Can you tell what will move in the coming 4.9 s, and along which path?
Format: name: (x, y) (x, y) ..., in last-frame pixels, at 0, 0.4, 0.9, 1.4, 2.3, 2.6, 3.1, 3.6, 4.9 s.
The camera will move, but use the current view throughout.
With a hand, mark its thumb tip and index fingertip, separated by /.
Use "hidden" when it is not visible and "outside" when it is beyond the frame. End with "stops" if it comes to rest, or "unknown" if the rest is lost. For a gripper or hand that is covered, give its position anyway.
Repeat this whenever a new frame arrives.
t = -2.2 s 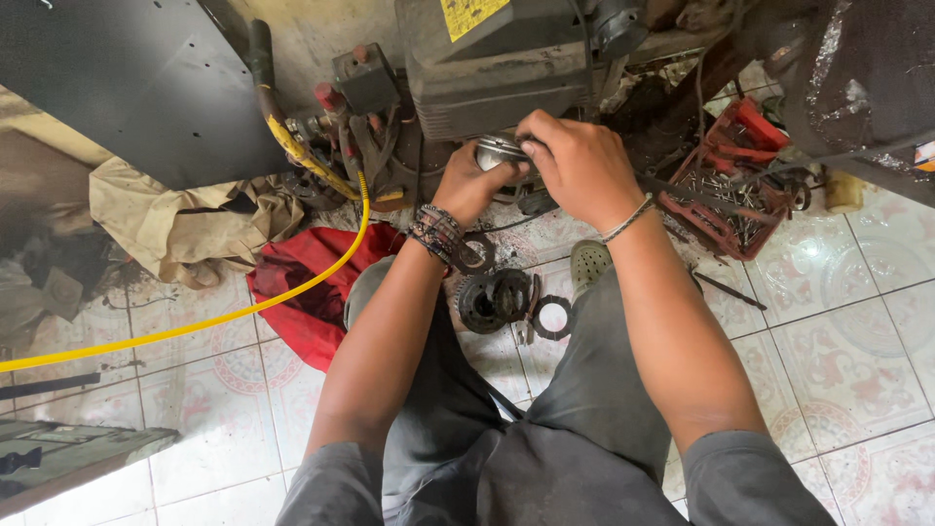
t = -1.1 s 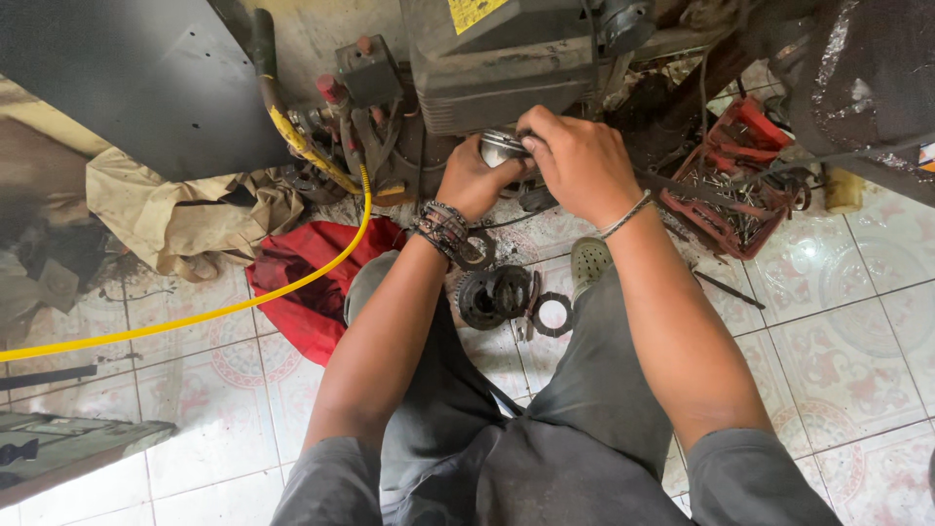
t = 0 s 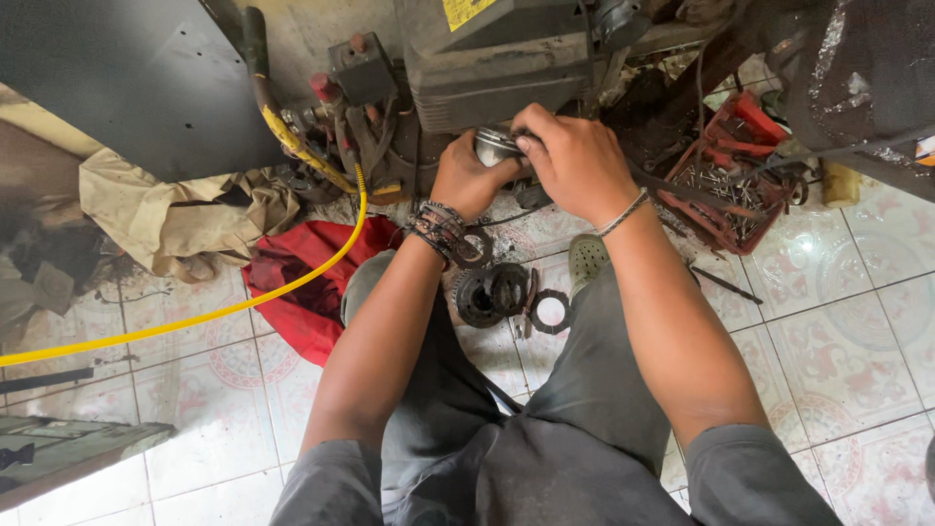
long dark hacksaw blade: (657, 181) (655, 183) (653, 192) (654, 192) (646, 203) (644, 203) (656, 208) (656, 196) (646, 195)
left hand: (525, 175)/(501, 164) (524, 171)/(498, 162) (526, 173)/(494, 158) (521, 170)/(487, 161) (517, 161)/(481, 158) (525, 156)/(485, 154) (533, 168)/(504, 152) (523, 168)/(502, 147) (526, 168)/(489, 157)

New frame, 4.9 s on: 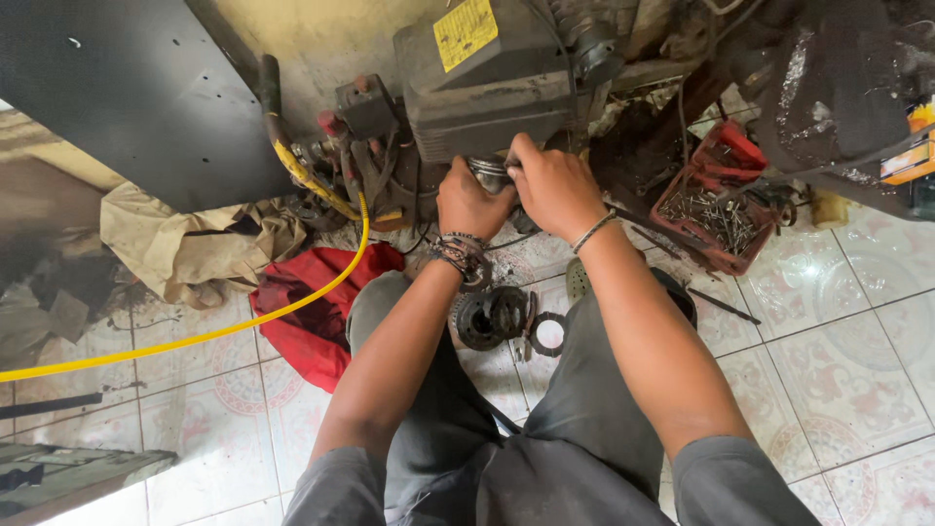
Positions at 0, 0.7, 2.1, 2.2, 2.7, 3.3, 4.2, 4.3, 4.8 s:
long dark hacksaw blade: (630, 216) (639, 217) (637, 236) (638, 236) (644, 242) (645, 233) stops
right hand: (517, 184)/(520, 173) (521, 185)/(523, 173) (523, 167)/(520, 159) (528, 165)/(525, 156) (522, 184)/(521, 174) stops

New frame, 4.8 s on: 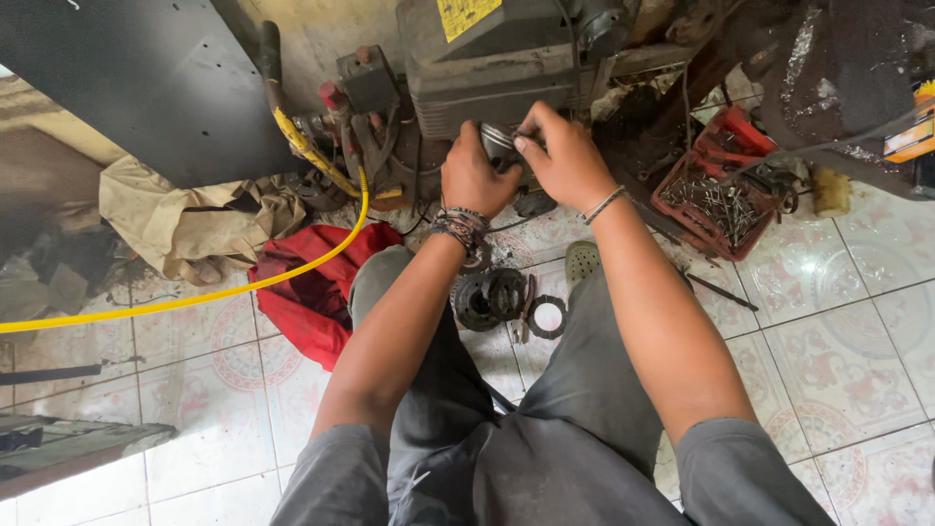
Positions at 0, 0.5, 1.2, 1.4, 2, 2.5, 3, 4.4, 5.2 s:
silver metal piston: (498, 145) (503, 148) (483, 136) (484, 137) (525, 153) (551, 144) (544, 151) (543, 156) (527, 154)
long dark hacksaw blade: (640, 210) (640, 209) (661, 233) (667, 241) (689, 266) (684, 256) (669, 245) (662, 211) (671, 172)
left hand: (518, 174)/(487, 147) (522, 174)/(492, 141) (518, 156)/(480, 113) (524, 159)/(481, 104) (560, 184)/(519, 131) (573, 175)/(555, 117) (572, 175)/(540, 122) (553, 188)/(539, 132) (543, 183)/(527, 135)
right hand: (522, 152)/(523, 140) (521, 154)/(523, 144) (562, 128)/(562, 127) (567, 141)/(558, 133) (622, 150)/(612, 146) (619, 153)/(612, 157) (584, 157)/(579, 153) (573, 163)/(570, 155) (573, 166)/(561, 164)

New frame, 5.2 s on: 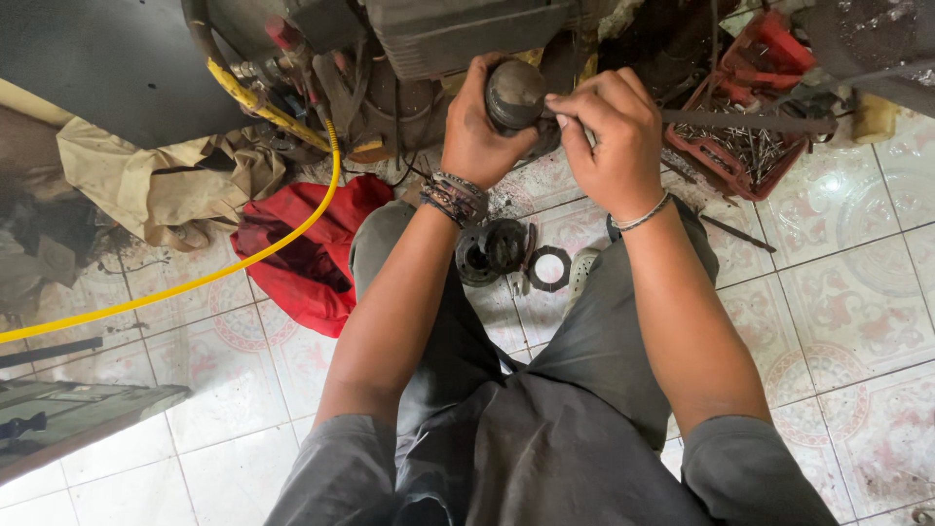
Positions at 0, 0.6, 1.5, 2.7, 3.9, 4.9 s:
silver metal piston: (514, 96) (519, 103) (515, 100) (514, 100) (510, 119) (506, 111)
long dark hacksaw blade: (687, 118) (682, 120) (689, 120) (688, 128) (673, 115) (680, 148)
left hand: (534, 132)/(513, 72) (544, 126)/(522, 87) (541, 125)/(520, 82) (538, 136)/(506, 79) (518, 149)/(495, 106) (534, 113)/(505, 112)
right hand: (566, 114)/(553, 111) (552, 118)/(541, 115) (553, 120)/(541, 116) (577, 109)/(560, 106) (564, 137)/(537, 122) (579, 122)/(554, 111)

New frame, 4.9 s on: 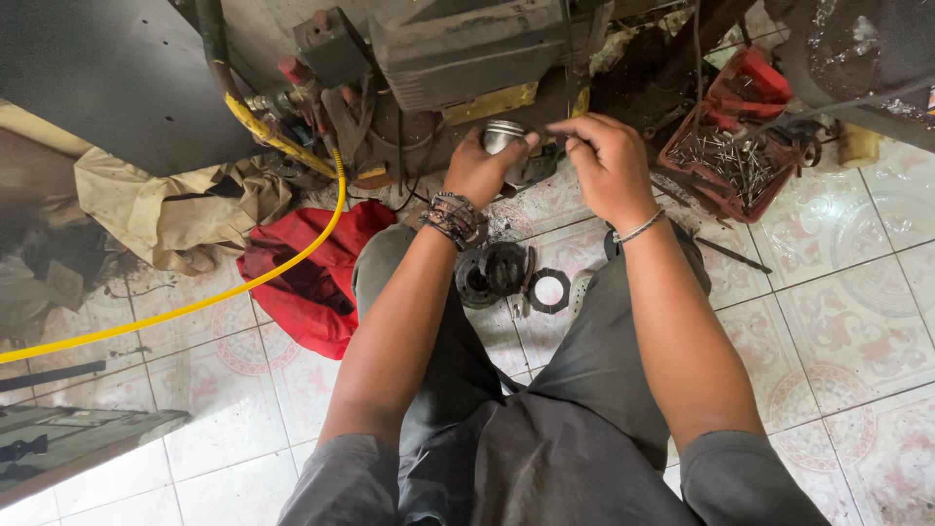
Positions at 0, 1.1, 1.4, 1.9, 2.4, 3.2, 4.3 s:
long dark hacksaw blade: (669, 174) (657, 176) stops
left hand: (531, 144)/(504, 142) (529, 158)/(515, 133) (528, 155)/(514, 134) (510, 135)/(514, 135) (505, 139)/(511, 136) (503, 125)/(508, 122) (506, 132)/(487, 119)
right hand: (573, 152)/(549, 141) (549, 151)/(538, 140) (546, 151)/(539, 138) stops

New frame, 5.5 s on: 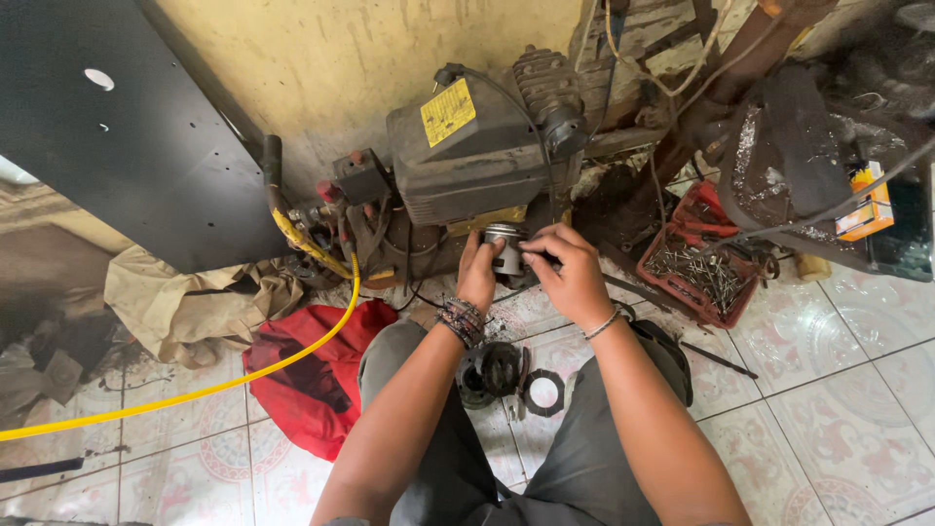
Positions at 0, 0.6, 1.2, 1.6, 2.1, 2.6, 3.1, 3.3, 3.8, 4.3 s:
left hand: (501, 246)/(485, 235) (493, 239)/(492, 232) (497, 241)/(500, 233) (493, 244)/(497, 241) (496, 242)/(501, 238) (493, 236)/(502, 237) (494, 236)/(503, 239) (492, 236)/(504, 239) (491, 236)/(508, 243) (494, 238)/(501, 238)

